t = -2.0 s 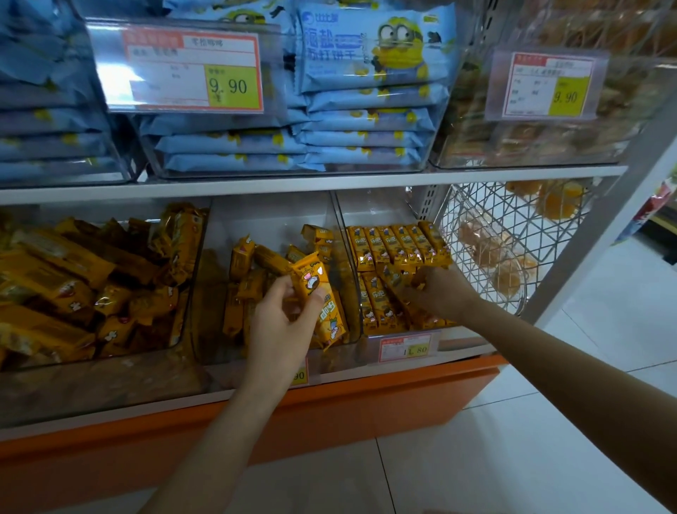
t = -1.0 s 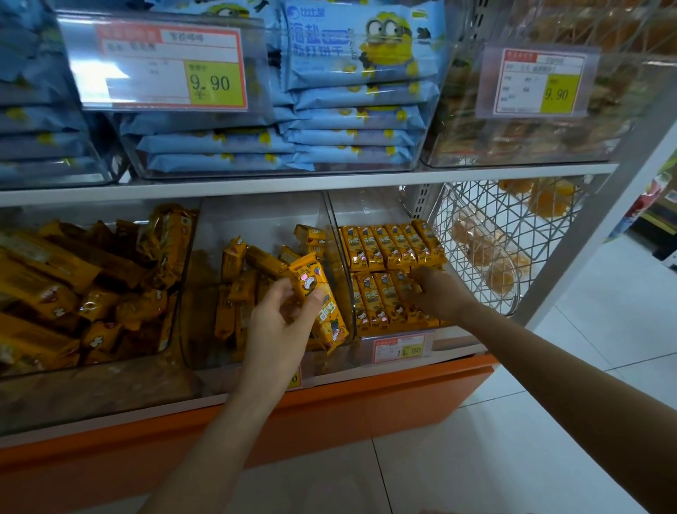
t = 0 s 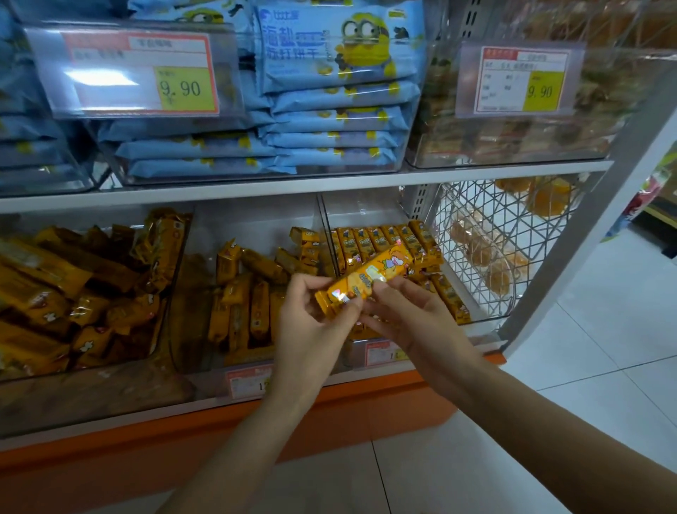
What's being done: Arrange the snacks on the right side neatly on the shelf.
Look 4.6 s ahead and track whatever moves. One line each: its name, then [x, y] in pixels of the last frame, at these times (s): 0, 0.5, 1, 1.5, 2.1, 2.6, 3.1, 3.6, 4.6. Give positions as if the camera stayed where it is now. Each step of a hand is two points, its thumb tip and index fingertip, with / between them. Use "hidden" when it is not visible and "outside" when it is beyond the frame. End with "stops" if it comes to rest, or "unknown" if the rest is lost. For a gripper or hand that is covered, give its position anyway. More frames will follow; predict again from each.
orange snack bar: [364, 279] [417, 273] [424, 293] [419, 295] stops
orange snack bar: [227, 262] [227, 262] [227, 262] [227, 262] [227, 262] [227, 262] [227, 276] [214, 296] [132, 295]
left hand: [360, 297]/[340, 283] [354, 323]/[354, 309] [354, 323]/[351, 314] [354, 322]/[352, 314] [241, 307]/[243, 287] [176, 332]/[185, 325] [182, 331]/[191, 314] [195, 329]/[201, 293] [124, 284]/[113, 276]
right hand: [374, 285]/[370, 286] [426, 270]/[423, 262] [427, 278]/[427, 279] [418, 289]/[424, 287] [311, 272]/[297, 247] [236, 309]/[230, 277] [236, 267]/[234, 256] [226, 261]/[215, 282] [236, 264]/[251, 267]

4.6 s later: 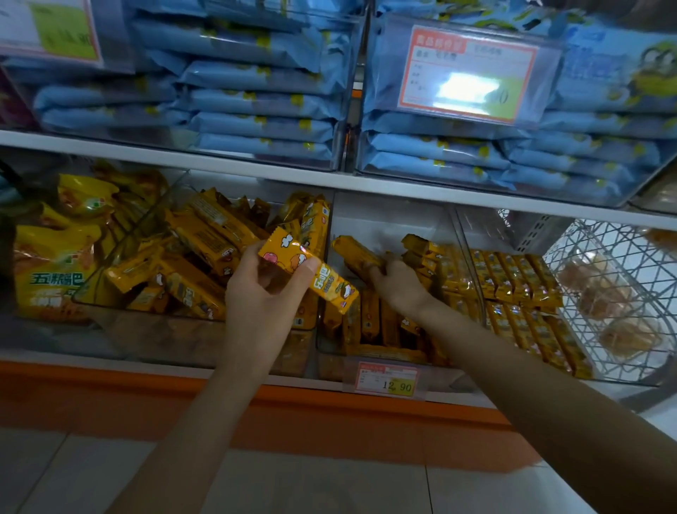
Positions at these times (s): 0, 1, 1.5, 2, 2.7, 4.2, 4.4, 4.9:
orange snack bar: [309, 269] [422, 327] [466, 344] [474, 313] [538, 302] [616, 309] [597, 321] [586, 333]
orange snack bar: [358, 258] [466, 300] [522, 290] [563, 287] [570, 336] [575, 344] stops
left hand: [314, 259]/[303, 249] [430, 293]/[423, 280] [476, 305]/[466, 289] [494, 291]/[477, 272] [559, 296]/[538, 271] [493, 324]/[488, 315] [497, 328]/[485, 319] [482, 332]/[483, 318]
right hand: [367, 259]/[374, 265] [463, 342]/[439, 311] [499, 304]/[501, 274] [544, 308]/[541, 294] [560, 335]/[558, 346] [617, 323]/[630, 300] [599, 328]/[609, 315] [605, 352]/[590, 347]

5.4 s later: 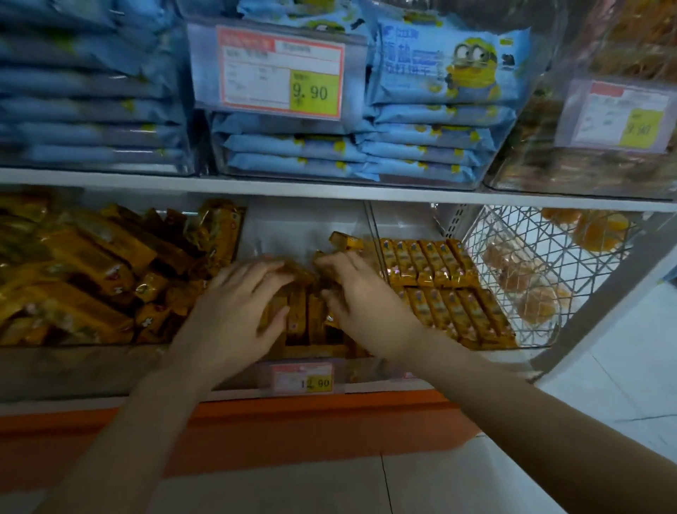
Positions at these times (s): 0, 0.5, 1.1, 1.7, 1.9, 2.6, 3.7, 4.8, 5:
orange snack bar: hidden hidden hidden [281, 317] [278, 304] [250, 283] [274, 294] [323, 273] [328, 274]
orange snack bar: hidden hidden hidden [301, 327] [298, 322] [341, 254] [312, 290] [385, 249] [386, 252]
left hand: [285, 306]/[285, 282] [233, 327]/[234, 314] [233, 326]/[236, 316] [237, 327]/[242, 316] [240, 327]/[244, 310] [270, 285]/[249, 275] [305, 283]/[300, 263] [323, 252]/[314, 245] [327, 253]/[318, 247]
right hand: [325, 287]/[315, 258] [271, 314]/[283, 284] [265, 324]/[286, 294] [273, 315]/[274, 292] [273, 302]/[282, 275] [352, 247]/[358, 239] [313, 325]/[331, 280] [383, 248]/[385, 247] [384, 251]/[383, 250]

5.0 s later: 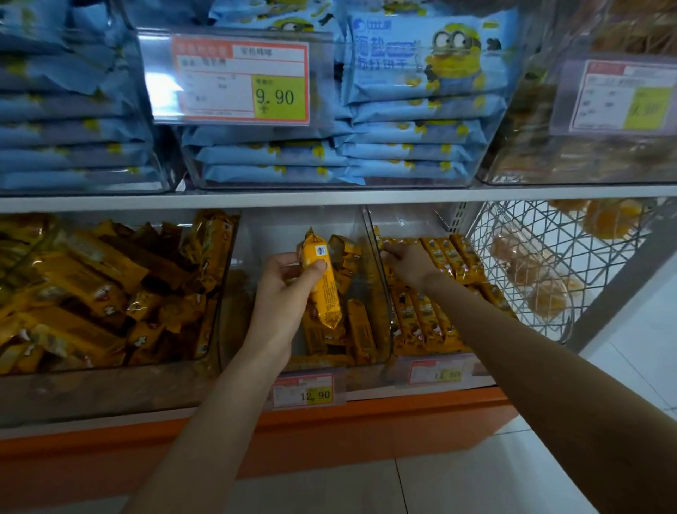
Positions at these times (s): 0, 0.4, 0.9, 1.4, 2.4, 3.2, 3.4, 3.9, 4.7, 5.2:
orange snack bar: [322, 281] [334, 282] [392, 266] [421, 247] [394, 250] [396, 256] stops
orange snack bar: hidden hidden hidden hidden hidden [309, 324] [301, 324] [238, 281] [203, 272] [192, 268]
orange snack bar: hidden hidden [288, 283] [288, 283] [288, 283] [288, 283] [288, 283] [288, 285] [289, 287] [270, 277]
left hand: [319, 260]/[309, 254] [339, 257]/[317, 257] [379, 236]/[375, 236] [402, 285]/[399, 276] [400, 298]/[402, 272] [236, 335]/[240, 329] [237, 337]/[243, 328] [233, 316]/[226, 293] [203, 300]/[191, 295] [203, 296]/[173, 283]
right hand: [383, 251]/[382, 250] [363, 290]/[369, 261] [397, 305]/[399, 276] [419, 248]/[430, 240] [402, 256]/[401, 241] [288, 319]/[304, 302] [285, 314]/[306, 309] [246, 280]/[250, 268] [288, 295]/[310, 268] [272, 303]/[274, 303]

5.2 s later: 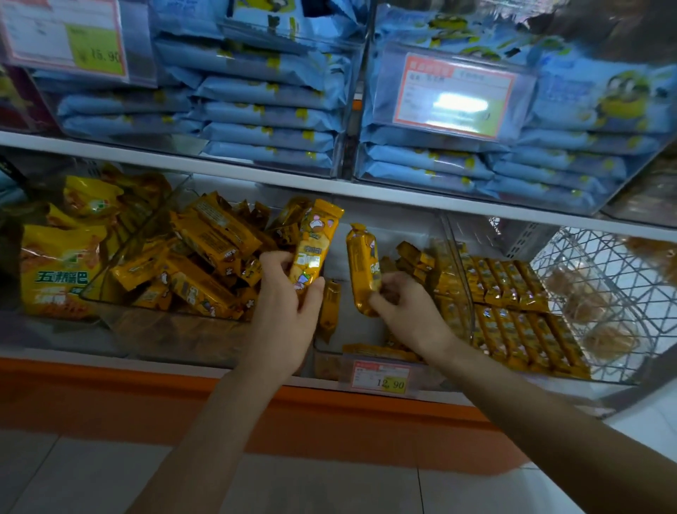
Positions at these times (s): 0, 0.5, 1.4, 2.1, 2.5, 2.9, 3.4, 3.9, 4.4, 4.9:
orange snack bar: [313, 247] [409, 260] [433, 266] [516, 266] [506, 265] [497, 270] [504, 270] [513, 270] stops
orange snack bar: [364, 268] [506, 266] [485, 267] [492, 267] stops
left hand: [321, 273]/[301, 257] [403, 289]/[388, 257] [432, 287]/[417, 263] [506, 296]/[498, 265] [495, 314]/[480, 303] [493, 319]/[479, 305] [427, 298]/[425, 280] [340, 307]/[334, 294] [340, 308]/[337, 297] [345, 304]/[341, 296]
right hand: [362, 292]/[362, 292] [499, 289]/[513, 277] [488, 269]/[495, 260] [510, 267]/[509, 261] [508, 261]/[510, 263] [498, 262]/[495, 263] [476, 254]/[471, 234] [391, 259]/[411, 245] [362, 276]/[371, 296] [364, 291]/[387, 280]

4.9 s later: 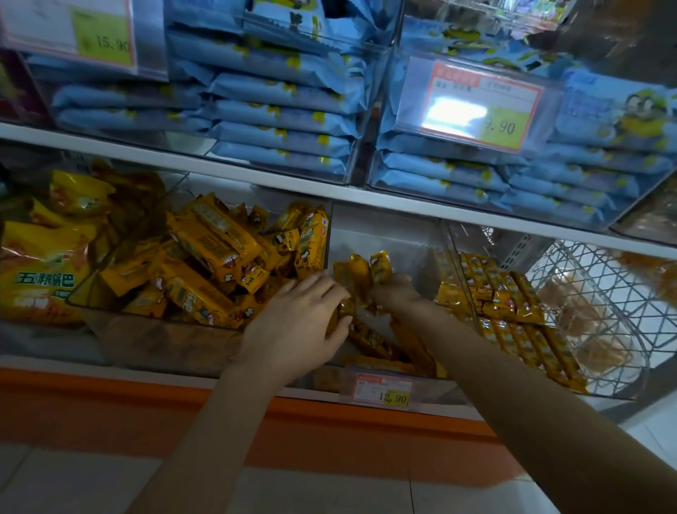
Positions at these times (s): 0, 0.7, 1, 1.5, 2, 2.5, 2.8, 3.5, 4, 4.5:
orange snack bar: [360, 278] [379, 265] [419, 272] [444, 276] [448, 276] [449, 280] [448, 281] [458, 283] [481, 284] [514, 300]
orange snack bar: [381, 273] [413, 278] [472, 280] [530, 283] [549, 282] [508, 279] [509, 278] [509, 284] [529, 283] [562, 280]
left hand: [350, 314]/[344, 305] [396, 279]/[391, 258] [431, 281]/[430, 266] [457, 282]/[444, 263] [460, 280]/[442, 261] [458, 286]/[445, 269] [457, 289]/[443, 272] [470, 290]/[458, 273] [484, 286]/[472, 269] [483, 309]/[502, 274]
right hand: [363, 300]/[387, 288] [404, 299]/[399, 262] [471, 297]/[465, 276] [534, 293]/[532, 291] [561, 267]/[552, 272] [514, 270]/[512, 278] [516, 270]/[516, 274] [524, 281]/[518, 277] [531, 275]/[529, 263] [539, 300]/[527, 291]

